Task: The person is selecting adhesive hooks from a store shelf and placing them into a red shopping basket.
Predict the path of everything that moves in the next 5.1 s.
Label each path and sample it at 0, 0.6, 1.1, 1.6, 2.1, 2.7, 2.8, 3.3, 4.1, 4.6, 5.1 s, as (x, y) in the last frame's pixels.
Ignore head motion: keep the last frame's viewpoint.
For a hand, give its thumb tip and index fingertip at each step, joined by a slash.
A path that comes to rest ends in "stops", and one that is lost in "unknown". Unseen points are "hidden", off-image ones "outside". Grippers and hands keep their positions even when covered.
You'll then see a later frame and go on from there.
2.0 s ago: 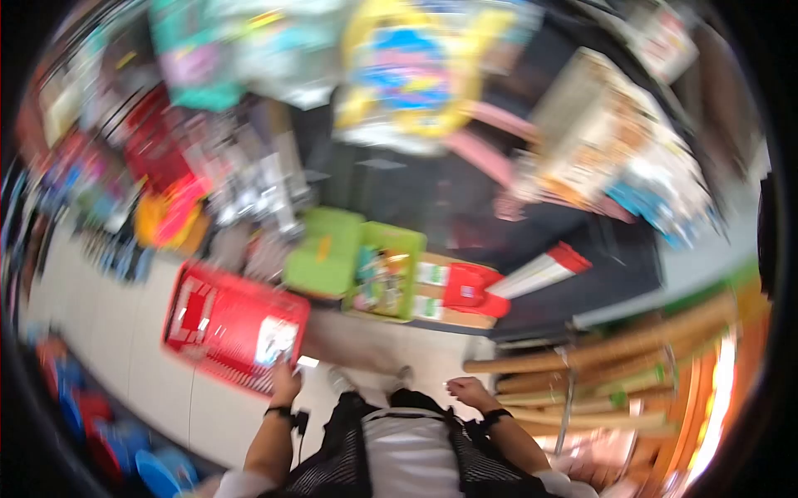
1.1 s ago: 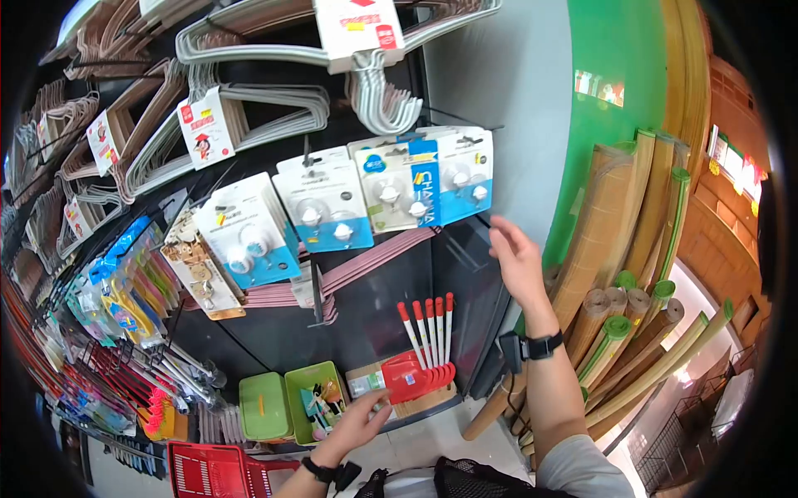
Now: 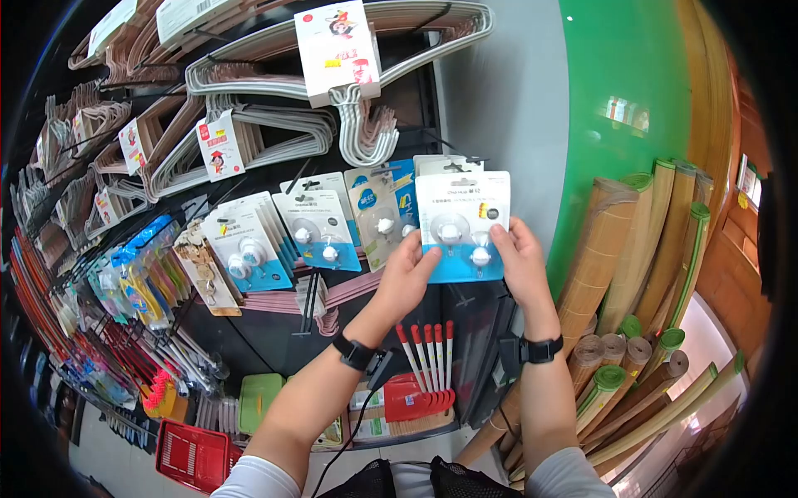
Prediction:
white and blue suction hook pack: (463, 227) (372, 430) (259, 456) (181, 452) (216, 461) (224, 462) stops
left hand: (440, 253)/(439, 234) (352, 442)/(361, 441) (250, 466)/(260, 467) (178, 461)/(180, 460) (216, 468)/(217, 468) (232, 470)/(226, 465) (230, 463)/(231, 464) (231, 474)/(227, 465) (234, 477)/(229, 468) (234, 464)/(218, 447) (336, 418)/(338, 400)
right hand: (495, 227)/(486, 224) (397, 431)/(391, 423) (277, 457)/(277, 452) (253, 456)/(258, 455) (274, 472)/(281, 472) (266, 470)/(275, 471) (264, 468)/(273, 469) (268, 464)/(277, 465) (296, 475)/(303, 475) (332, 424)/(334, 419) (471, 232)/(480, 217)

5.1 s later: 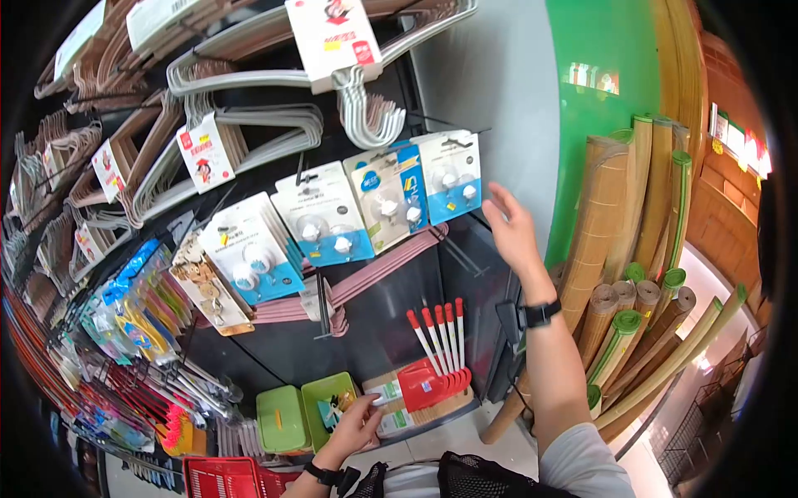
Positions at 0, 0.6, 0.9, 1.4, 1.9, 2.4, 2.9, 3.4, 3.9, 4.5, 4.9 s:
white and blue suction hook pack: (451, 177) (457, 179) (490, 197) (409, 380) (350, 448) (226, 483) (258, 487) (267, 484) (276, 487) (269, 489) (269, 489)
left hand: (381, 416)/(378, 398) (401, 408)/(401, 392) (406, 399)/(406, 382) (391, 404)/(395, 392) (336, 463)/(345, 461) (225, 494)/(228, 493) (253, 493)/(256, 492) (275, 493)/(260, 489) (274, 493)/(272, 493) (261, 491)/(251, 486) (250, 478)/(240, 472)
right hand: (486, 203)/(490, 188) (473, 176)/(470, 173) (516, 186)/(507, 184) (431, 372)/(428, 369) unknown

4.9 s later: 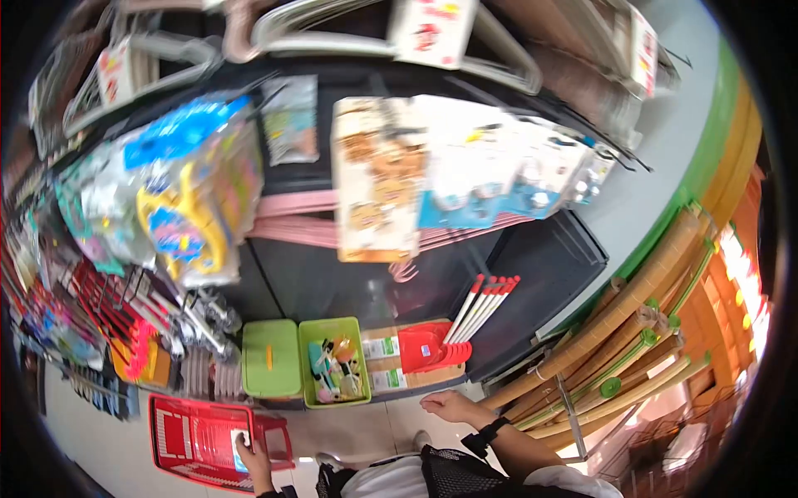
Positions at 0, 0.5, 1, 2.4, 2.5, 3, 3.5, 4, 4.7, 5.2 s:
white and blue suction hook pack: (591, 176) (591, 176) (585, 170) (513, 366) (492, 387) (272, 454) (239, 453) (248, 445) stops
left hand: (256, 444)/(241, 434) (435, 394)/(428, 381) (529, 354)/(524, 341) (501, 385)/(501, 373) (482, 405)/(481, 394) (277, 472)/(269, 463) (227, 460)/(224, 454) (249, 452)/(239, 448) (247, 462)/(235, 453) (244, 457)/(229, 448)
right hand: (426, 406)/(424, 403) (605, 249)/(597, 240) (601, 179)/(601, 172) (534, 359)/(527, 358) (510, 378)/(503, 377) (377, 433)/(375, 429) (362, 442)/(365, 437) (365, 449)/(369, 445) (376, 453)/(381, 449) (376, 443)/(378, 441)

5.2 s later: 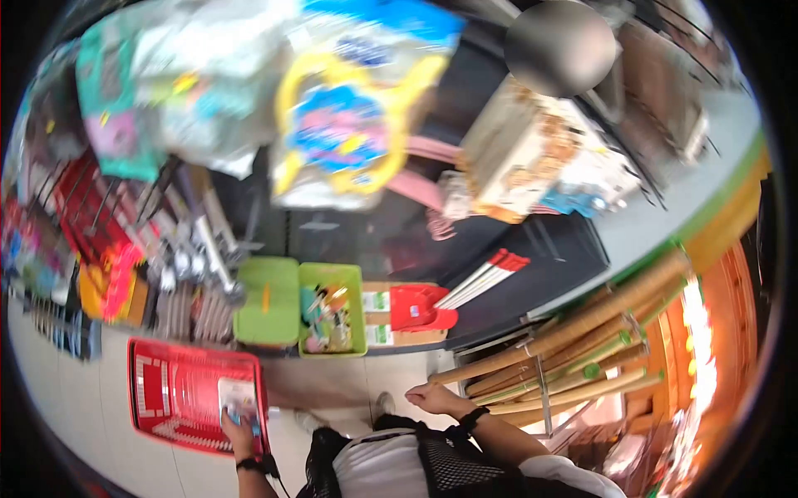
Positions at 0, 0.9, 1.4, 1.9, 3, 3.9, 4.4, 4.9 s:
white and blue suction hook pack: hidden (618, 185) (606, 184) (631, 214) (489, 358) (242, 420) (242, 413) (242, 421)
left hand: (244, 426)/(226, 416) (442, 371)/(426, 352) (453, 384)/(442, 363) (475, 373)/(466, 354) (476, 374)/(467, 359) (234, 428)/(222, 414) (254, 429)/(233, 416) (235, 422)/(218, 413)
right hand: (406, 400)/(404, 399) (618, 220)/(615, 212) (615, 187)/(610, 183) (641, 214)/(634, 210) (500, 348)/(492, 347) (390, 396)/(389, 389) (387, 399)/(387, 395) (400, 389)/(397, 384)

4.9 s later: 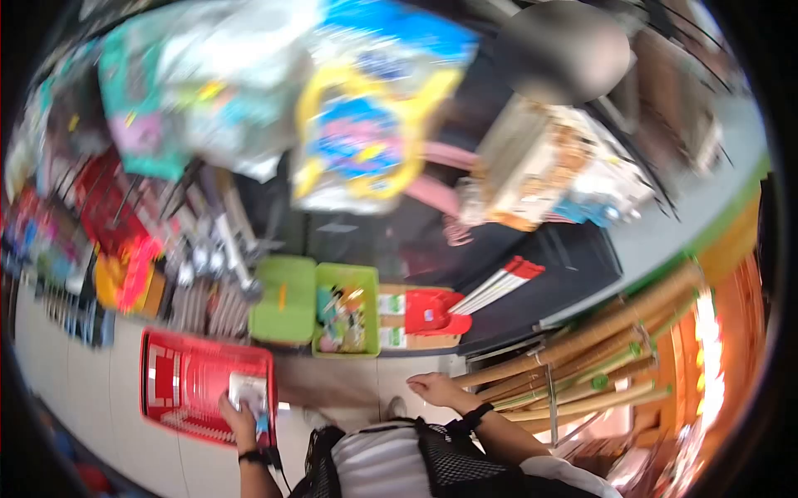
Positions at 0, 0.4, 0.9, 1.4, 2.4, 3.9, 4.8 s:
Chahua hook pack with blue side stripe: (623, 201) (623, 201) (623, 201) (629, 208) (517, 344) (223, 386) (229, 391)
left hand: (242, 402)/(227, 391) (343, 383)/(333, 367) (557, 333)/(557, 321) (622, 282)/(625, 260) (513, 356)/(511, 347) (220, 395)/(210, 387) (223, 401)/(213, 390)
right hand: (411, 385)/(409, 380) (520, 330)/(512, 325) (633, 222)/(630, 212) (641, 218)/(635, 214) (550, 347)/(542, 346) (399, 413)/(403, 411) (392, 414)/(395, 411)

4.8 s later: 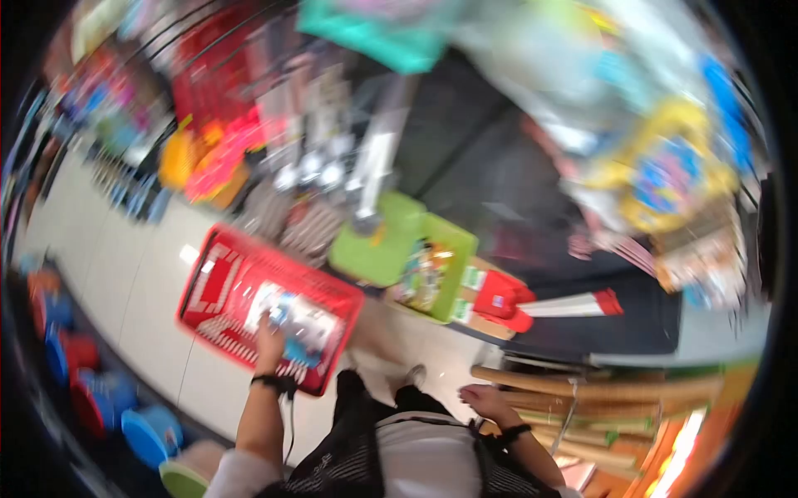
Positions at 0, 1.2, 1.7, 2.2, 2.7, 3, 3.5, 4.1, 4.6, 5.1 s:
Chahua hook pack with blue side stripe: hidden (700, 271) (702, 285) (707, 327) (664, 356) (604, 376) (433, 377) (264, 309) (272, 303) (272, 314)
left hand: (277, 327)/(269, 311) (567, 375)/(563, 369) (565, 382)/(562, 376) (648, 375)/(651, 364) (662, 358)/(662, 344) (595, 380)/(596, 366) (408, 388)/(402, 370) (258, 317)/(246, 303) (274, 313)/(256, 301) (265, 330)/(256, 317)
right hand: (462, 392)/(461, 390) (701, 286)/(700, 279) (706, 294)/(704, 290) (712, 336)/(709, 331) (669, 360)/(667, 356) (614, 375)/(611, 372) (474, 378)/(468, 373) (438, 366)/(437, 365) (434, 369)/(434, 367) (449, 382)/(449, 378)

